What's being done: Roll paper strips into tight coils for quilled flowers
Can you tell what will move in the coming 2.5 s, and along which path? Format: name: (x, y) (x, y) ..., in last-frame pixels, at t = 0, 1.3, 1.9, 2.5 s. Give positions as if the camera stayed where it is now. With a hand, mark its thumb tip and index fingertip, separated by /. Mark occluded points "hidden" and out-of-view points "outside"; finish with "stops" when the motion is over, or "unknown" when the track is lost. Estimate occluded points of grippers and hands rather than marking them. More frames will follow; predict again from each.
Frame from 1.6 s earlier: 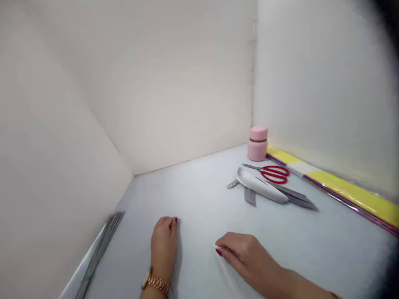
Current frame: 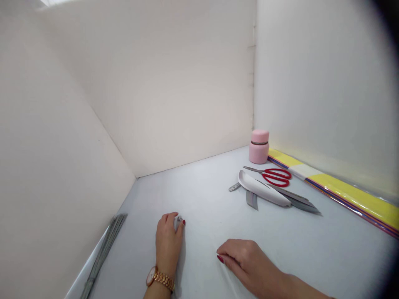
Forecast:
left hand: (180, 221)/(179, 215) (172, 218)/(177, 214) (169, 220)/(173, 209) (169, 219)/(171, 213)

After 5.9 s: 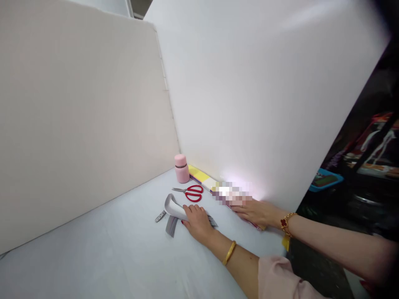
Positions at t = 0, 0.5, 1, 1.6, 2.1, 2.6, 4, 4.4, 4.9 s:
bundle of grey-purple paper strips with white backs: (178, 211) (180, 209) (179, 208) (159, 255) (162, 257) (148, 250) (180, 244) (189, 245) (170, 250)
single patterned white paper strip: hidden hidden hidden hidden hidden hidden (183, 234) (189, 232) (168, 238)
right hand: (183, 218)/(184, 208) (186, 214)/(187, 211) (182, 213)/(183, 207) (183, 229)/(180, 229) (174, 243)/(169, 235) (168, 281)/(154, 275) (188, 222)/(187, 222) (184, 228)/(183, 229) (161, 239)/(162, 243)

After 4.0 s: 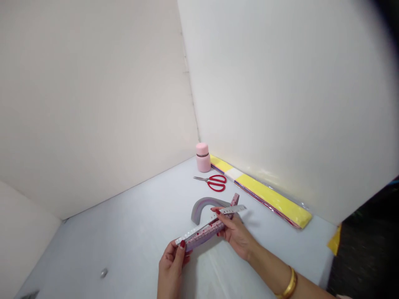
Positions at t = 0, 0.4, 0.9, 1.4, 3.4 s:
bundle of grey-purple paper strips with white backs: (209, 232) (219, 233) (200, 235) (201, 234) (231, 188)
single patterned white paper strip: (211, 223) (217, 222) (196, 225) (192, 244) hidden
left hand: (186, 242)/(187, 242) (200, 255)/(204, 261) (188, 272)/(198, 280) (185, 262)/(192, 268) unknown
right hand: (216, 212)/(214, 211) (212, 217)/(210, 218) (189, 225)/(190, 228) (190, 229)/(190, 228) (223, 186)/(222, 186)

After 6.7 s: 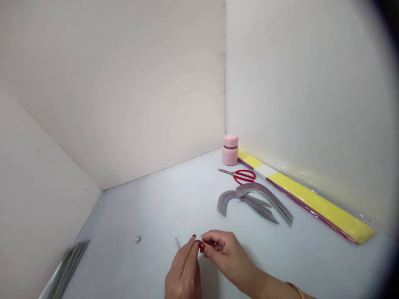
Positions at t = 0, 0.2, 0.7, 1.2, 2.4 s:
single patterned white paper strip: (198, 241) (197, 240) (198, 249) (199, 246) (189, 248)
left hand: (193, 256)/(201, 242) (190, 253)/(197, 240) (194, 247)/(193, 243) (199, 249)/(197, 242) (188, 242)/(185, 245)
right hand: (199, 242)/(197, 253) (203, 240)/(198, 254) (197, 243)/(201, 248) (199, 243)/(203, 246) (206, 255)/(190, 260)

